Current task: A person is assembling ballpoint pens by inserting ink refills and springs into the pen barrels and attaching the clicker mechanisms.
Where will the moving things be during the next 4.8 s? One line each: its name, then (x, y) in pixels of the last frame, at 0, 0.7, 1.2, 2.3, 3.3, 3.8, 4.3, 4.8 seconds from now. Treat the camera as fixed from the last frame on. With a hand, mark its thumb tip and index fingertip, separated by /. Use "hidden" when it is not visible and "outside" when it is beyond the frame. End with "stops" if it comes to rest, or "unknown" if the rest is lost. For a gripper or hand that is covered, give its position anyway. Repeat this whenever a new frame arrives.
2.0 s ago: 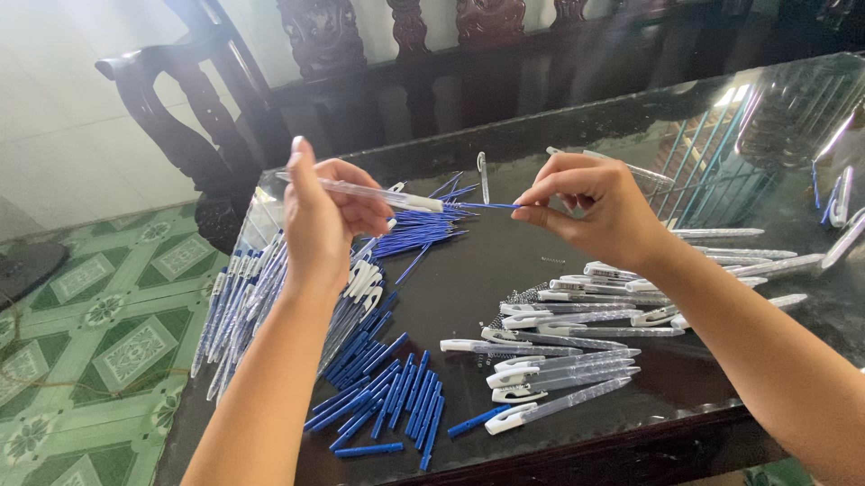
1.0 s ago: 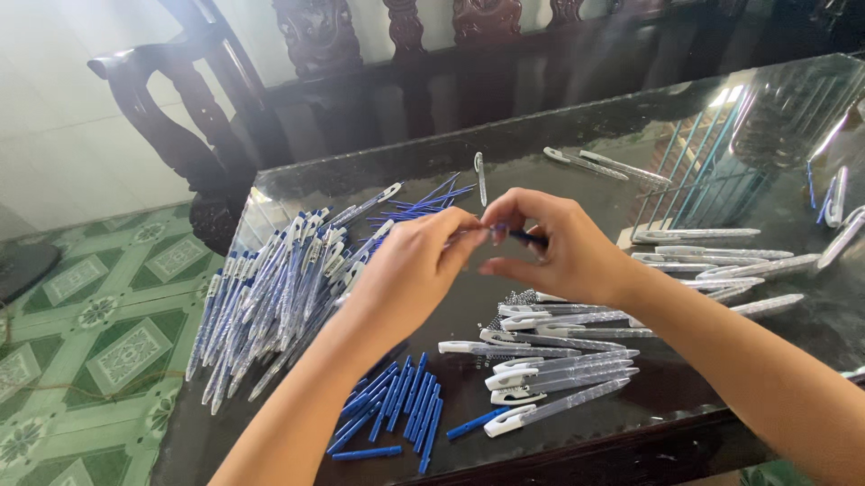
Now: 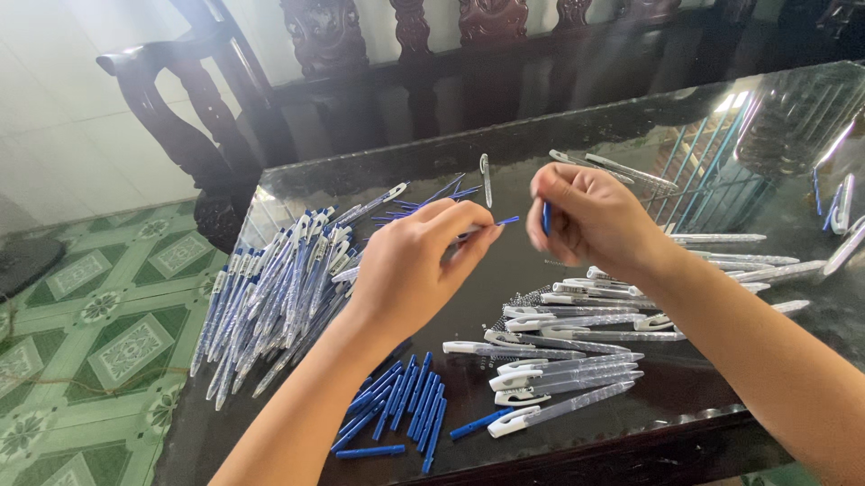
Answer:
thin blue ink refill: (492, 225) (477, 216) (480, 219) hidden hidden hidden hidden hidden
blue clicker tube: (546, 217) (525, 203) (535, 184) (503, 215) hidden hidden hidden hidden
left hand: (483, 230)/(489, 230) (471, 220)/(475, 219) (472, 223)/(478, 222) (473, 240)/(491, 199) (471, 244)/(478, 233) (473, 249)/(480, 238) (475, 247)/(484, 233) (484, 247)/(498, 227)
right hand: (543, 169)/(528, 200) (527, 193)/(507, 205) (533, 186)/(523, 185) (520, 216)/(522, 193) (513, 212)/(521, 238) (519, 211)/(542, 261) (519, 213)/(528, 239) (527, 205)/(551, 253)

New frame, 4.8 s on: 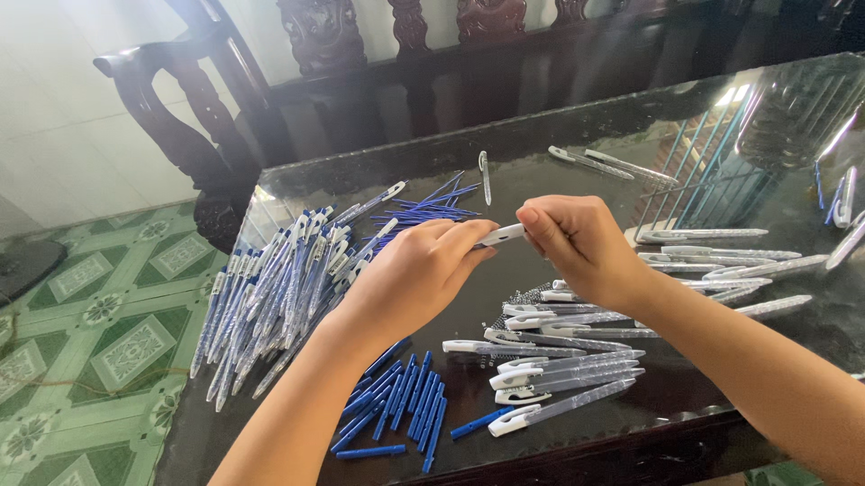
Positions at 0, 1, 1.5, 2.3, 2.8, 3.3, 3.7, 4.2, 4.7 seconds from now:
clear pen barrel with white clip: (462, 244) (456, 236) (462, 238) (298, 197) hidden hidden hidden hidden hidden
blue clicker tube: hidden (524, 216) (509, 228) (326, 156) hidden hidden hidden hidden hidden
left hand: (483, 248)/(497, 228) (482, 249)/(473, 212) (489, 248)/(464, 240) (311, 202)/(301, 204) (287, 251)/(263, 256) (271, 222)/(234, 233) (402, 340)/(397, 336) (394, 347)/(393, 339) (441, 273)/(438, 279)
right hand: (526, 206)/(551, 254) (534, 215)/(535, 228) (537, 214)/(546, 254) (542, 205)/(554, 211) (561, 217)/(563, 216) (554, 232)/(557, 226) (529, 316)/(530, 297) (526, 296)/(530, 293) (544, 263)/(551, 248)

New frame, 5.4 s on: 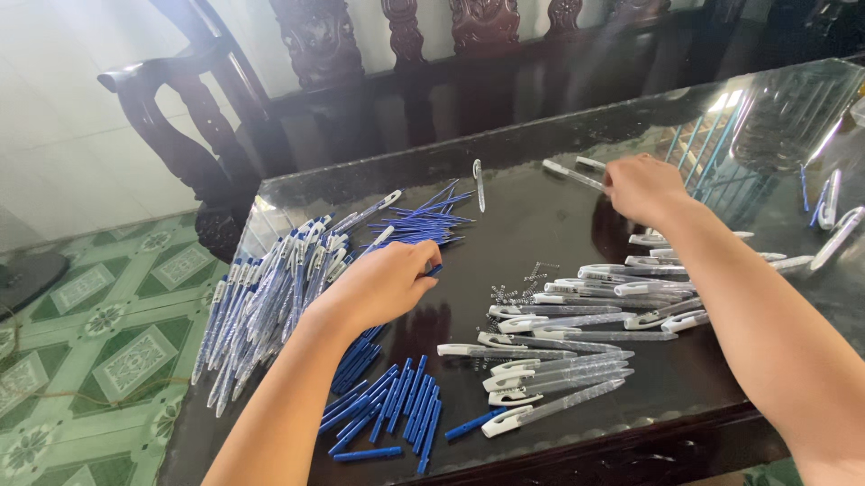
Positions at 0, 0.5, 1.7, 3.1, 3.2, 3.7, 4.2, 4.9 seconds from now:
clear pen barrel with white clip: (581, 178) (511, 216) (455, 262) (362, 191) (362, 189) (387, 211) (425, 233) (422, 273)
blue clicker tube: (431, 269) (442, 247) (447, 260) (360, 196) (361, 196) (388, 216) (424, 231) (433, 246)
thin blue ink refill: hidden hidden hidden hidden hidden (478, 195) (512, 143) (462, 206)
left hand: (426, 280)/(427, 270) (470, 258)/(459, 241) (475, 265)/(471, 257) (382, 188)/(371, 213) (382, 187)/(371, 214) (396, 220)/(405, 225) (435, 237)/(438, 241) (466, 243)/(468, 238)
right hand: (609, 191)/(614, 187) (553, 230)/(548, 237) (520, 221)/(519, 224) (405, 273)/(403, 276) (403, 274)/(401, 278) (484, 182)/(462, 153) (528, 122)/(535, 90) (460, 207)/(455, 197)

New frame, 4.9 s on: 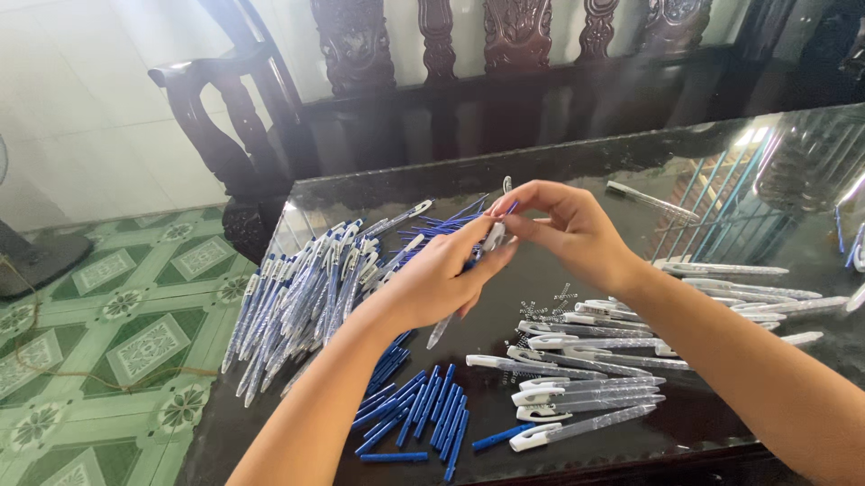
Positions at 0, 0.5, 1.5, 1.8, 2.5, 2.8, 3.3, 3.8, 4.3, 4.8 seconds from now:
clear pen barrel with white clip: (468, 281) (467, 247) (470, 244) (471, 250) (471, 254) (475, 251) (465, 248) (465, 251) (460, 286) (462, 291)
blue clicker tube: (473, 257) (474, 238) (588, 182) (546, 212) (549, 219) (532, 221) (523, 214) (509, 234) (503, 261) hidden
left hand: (507, 255)/(507, 251) (496, 236)/(508, 234) (491, 242)/(499, 236) (494, 238)/(511, 230) (492, 240)/(512, 233) (493, 243)/(504, 233) (488, 236)/(500, 228) (499, 253)/(499, 202) (489, 245)/(513, 233) (496, 255)/(512, 234)
right hand: (501, 220)/(496, 210) (505, 226)/(495, 207) (586, 155)/(563, 152) (542, 217)/(526, 220) (529, 232)/(517, 218) (518, 231)/(533, 224) (536, 219)/(532, 201) (511, 245)/(513, 226) (499, 269)/(507, 256) (492, 275)/(491, 265)

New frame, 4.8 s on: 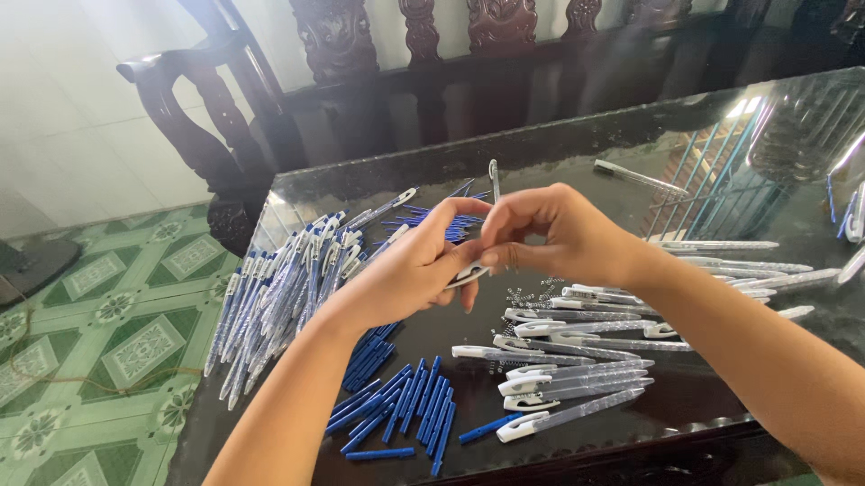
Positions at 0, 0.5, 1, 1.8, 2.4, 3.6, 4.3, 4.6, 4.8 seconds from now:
clear pen barrel with white clip: (446, 282) (455, 283) (468, 226) (462, 211) (366, 189) hidden hidden hidden hidden
left hand: (479, 243)/(496, 220) (469, 254)/(495, 223) (482, 260)/(475, 233) (452, 215)/(453, 234) (368, 205)/(364, 212) (208, 235)/(210, 287) (251, 228)/(244, 246) (244, 230)/(233, 254) (232, 221)/(217, 267)
right hand: (476, 264)/(475, 254) (479, 249)/(477, 246) (524, 189)/(516, 185) (524, 179)/(537, 208) (555, 169)/(556, 177) (659, 157)/(669, 159) (648, 173)/(662, 147) (644, 188)/(654, 165) (649, 193)/(649, 183)

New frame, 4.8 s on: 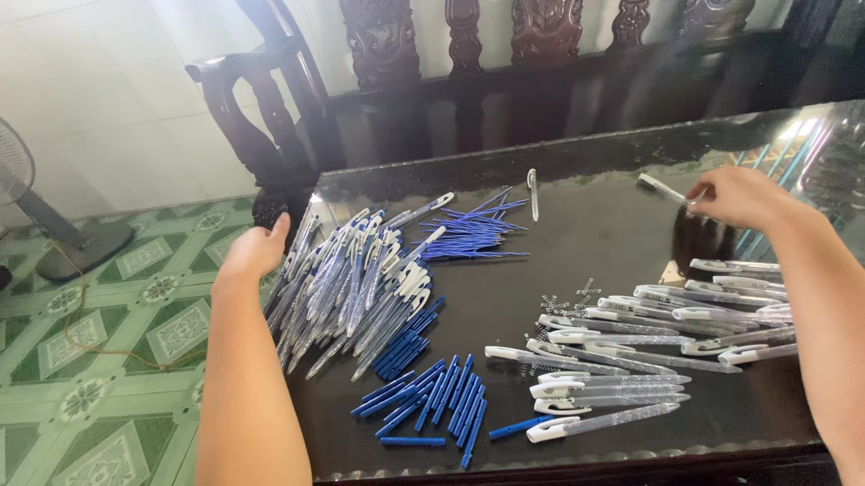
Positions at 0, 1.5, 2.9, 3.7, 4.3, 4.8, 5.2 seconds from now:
clear pen barrel with white clip: (683, 198) (470, 269) (462, 232) (461, 240) (470, 236) (464, 236) (460, 226)
thin blue ink refill: hidden hidden hidden (502, 261) (566, 173) (573, 169) (535, 205)
left hand: (285, 213)/(269, 254) (503, 275)/(483, 285) (484, 233)/(474, 249) (485, 241)/(471, 258) (502, 240)/(519, 225) (505, 238)/(524, 226) (509, 204)/(516, 230)
right hand: (688, 211)/(689, 201) (553, 305)/(546, 299) (519, 266)/(502, 259) (540, 263)/(531, 258) (551, 188)/(549, 183) (553, 180)/(551, 181) (508, 248)/(502, 210)

